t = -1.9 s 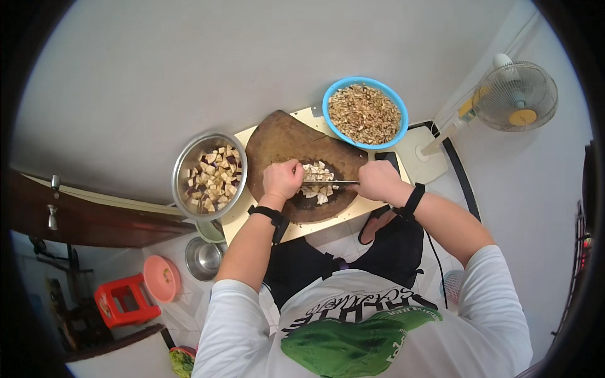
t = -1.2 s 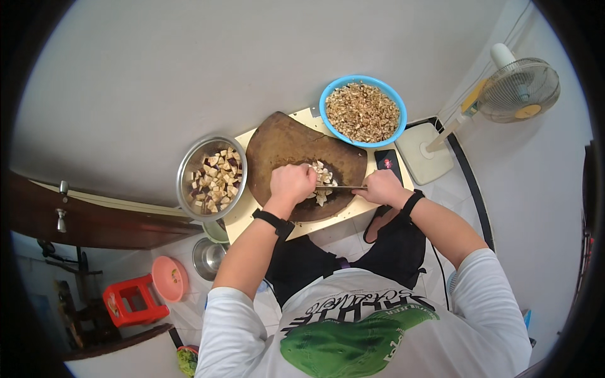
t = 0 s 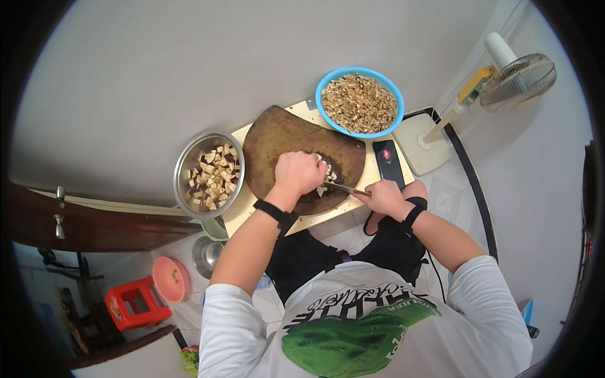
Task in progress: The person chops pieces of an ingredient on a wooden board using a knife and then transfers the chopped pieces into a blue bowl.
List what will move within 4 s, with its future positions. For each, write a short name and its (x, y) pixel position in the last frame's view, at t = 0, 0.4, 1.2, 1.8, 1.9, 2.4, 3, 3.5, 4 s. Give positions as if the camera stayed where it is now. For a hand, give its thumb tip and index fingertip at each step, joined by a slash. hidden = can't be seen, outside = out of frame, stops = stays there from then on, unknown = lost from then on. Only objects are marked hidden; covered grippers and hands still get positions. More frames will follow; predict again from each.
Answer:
metal cleaver knife: (338, 186) (327, 194) (334, 177) (311, 176) (311, 173) (326, 171) (325, 163) (318, 168) (331, 174)
left hand: (318, 163)/(310, 168) (295, 183)/(292, 189) (308, 160)/(301, 167) (282, 160)/(281, 164) (280, 159)/(280, 164) (299, 156)/(293, 163) (300, 142)/(295, 147) (297, 140)/(293, 145) (313, 144)/(305, 149)
right hand: (355, 196)/(372, 198) (358, 197)/(367, 196) (355, 182)/(366, 179) (348, 177)/(350, 176) (347, 172)/(349, 171) (349, 176)/(363, 172) (345, 174)/(359, 175) (337, 181)/(352, 182) (344, 186)/(357, 190)

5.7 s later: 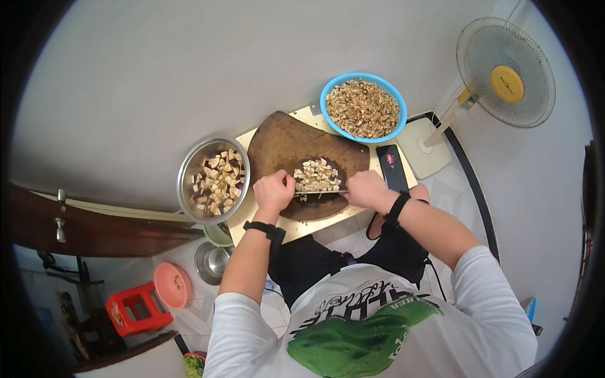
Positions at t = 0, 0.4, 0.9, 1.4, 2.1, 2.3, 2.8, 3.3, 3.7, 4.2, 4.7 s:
metal cleaver knife: (319, 192) (320, 184) (336, 186) (331, 190) (334, 197) (335, 191) (323, 182) (338, 176) (333, 174) (329, 169) (338, 172)
left hand: (290, 175)/(287, 180) (288, 174)/(287, 179) (312, 165)/(306, 169) (302, 178)/(298, 184) (307, 181)/(302, 186) (313, 169)/(307, 173) (294, 163)/(293, 168) (314, 153)/(308, 158) (308, 152)/(303, 157) (302, 151)/(299, 155) (314, 154)/(307, 160)
right hand: (345, 193)/(357, 191) (351, 186)/(361, 179) (358, 195)/(370, 194) (357, 191)/(370, 186) (362, 207)/(369, 204) (358, 206)/(366, 205) (352, 190)/(362, 185) (358, 185)/(369, 183) (354, 185)/(366, 185) (355, 177)/(366, 174) (357, 178)/(369, 176)

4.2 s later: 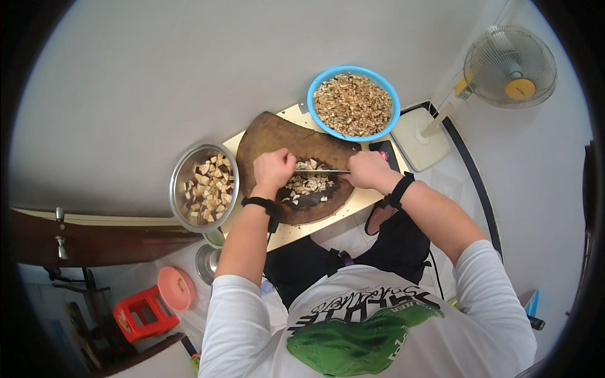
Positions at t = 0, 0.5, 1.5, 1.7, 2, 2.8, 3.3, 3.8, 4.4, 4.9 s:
metal cleaver knife: (319, 171) (327, 174) (325, 182) (325, 187) (333, 180) (321, 161) (332, 169) (315, 179) (326, 177) (331, 166)
left hand: (290, 154)/(287, 158) (301, 158)/(294, 164) (293, 165)/(289, 171) (297, 168)/(292, 174) (312, 150)/(304, 155) (302, 133)/(299, 139) (319, 137)/(311, 143) (291, 152)/(289, 157) (293, 152)/(290, 157) (308, 137)/(302, 142)
right hand: (346, 178)/(358, 174) (349, 179)/(361, 176) (347, 190)/(360, 186) (348, 192)/(360, 189) (348, 193)/(358, 194) (340, 183)/(352, 184) (344, 189)/(357, 194) (339, 192)/(351, 191) (346, 185)/(359, 182) (348, 181)/(357, 184)

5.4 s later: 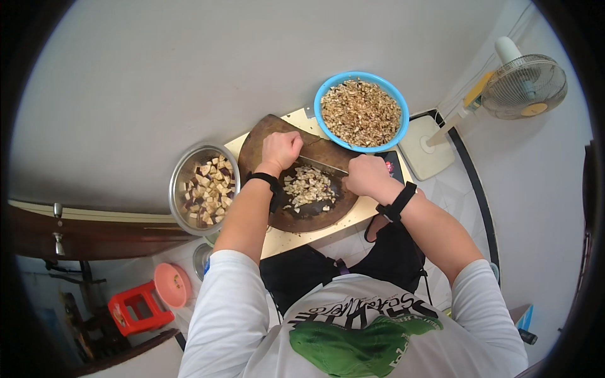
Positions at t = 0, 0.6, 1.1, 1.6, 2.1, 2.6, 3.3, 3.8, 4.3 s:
metal cleaver knife: (322, 165) (327, 172) (323, 187) (334, 186) (324, 174) (326, 190) (308, 185) (323, 191) (308, 190)
left hand: (300, 138)/(297, 144) (298, 150)/(295, 156) (299, 154)/(297, 159) (323, 147)/(316, 150) (318, 138)/(313, 144) (318, 151)/(310, 153) (299, 146)/(297, 152) (314, 151)/(307, 154) (292, 154)/(290, 158)
right hand: (350, 181)/(358, 178) (355, 183)/(363, 180) (347, 202)/(355, 201) (342, 206)/(353, 215) (336, 197)/(348, 210) (333, 210)/(345, 222) (317, 207)/(333, 222) (328, 209)/(341, 224) (320, 207)/(337, 219)

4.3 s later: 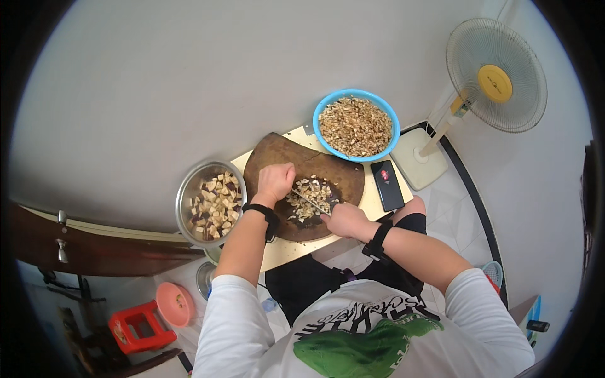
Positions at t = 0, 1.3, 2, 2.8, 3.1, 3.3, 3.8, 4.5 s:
metal cleaver knife: (309, 201) (303, 212) (303, 213) (292, 215) (297, 223) (301, 215) (321, 196) (316, 182)
left hand: (293, 168)/(291, 173) (286, 179)/(284, 183) (290, 178)/(287, 181) (273, 181)/(274, 185) (278, 189)/(277, 193) (275, 190)/(273, 195) (293, 169)/(289, 175) (295, 150)/(293, 157)
right hand: (322, 215)/(338, 226) (318, 226)/(334, 233) (315, 230)/(331, 243) (307, 232)/(323, 242) (312, 239)/(326, 243) (320, 225)/(335, 227) (335, 206)/(351, 209) (328, 196)/(345, 202)

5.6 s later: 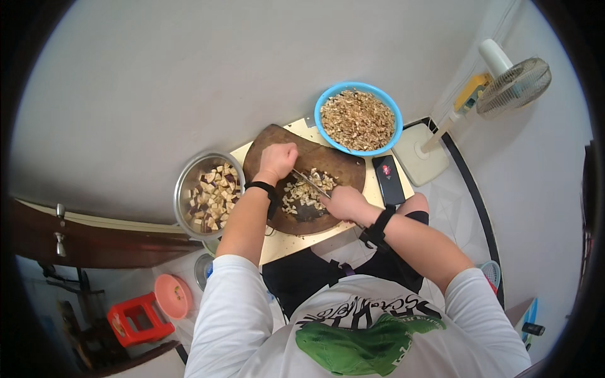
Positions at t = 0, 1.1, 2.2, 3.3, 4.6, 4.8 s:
metal cleaver knife: (310, 183) (300, 189) (293, 200) (317, 205) (324, 177) (326, 188)
left hand: (295, 150)/(293, 155) (279, 158)/(282, 164) (267, 176)/(269, 181) (283, 191)/(281, 198) (300, 149)/(295, 156) (303, 160)/(296, 167)
right hand: (321, 202)/(335, 211) (324, 208)/(333, 213) (316, 212)/(328, 208) (350, 205)/(354, 203) (339, 187)/(354, 189) (342, 200)/(355, 204)

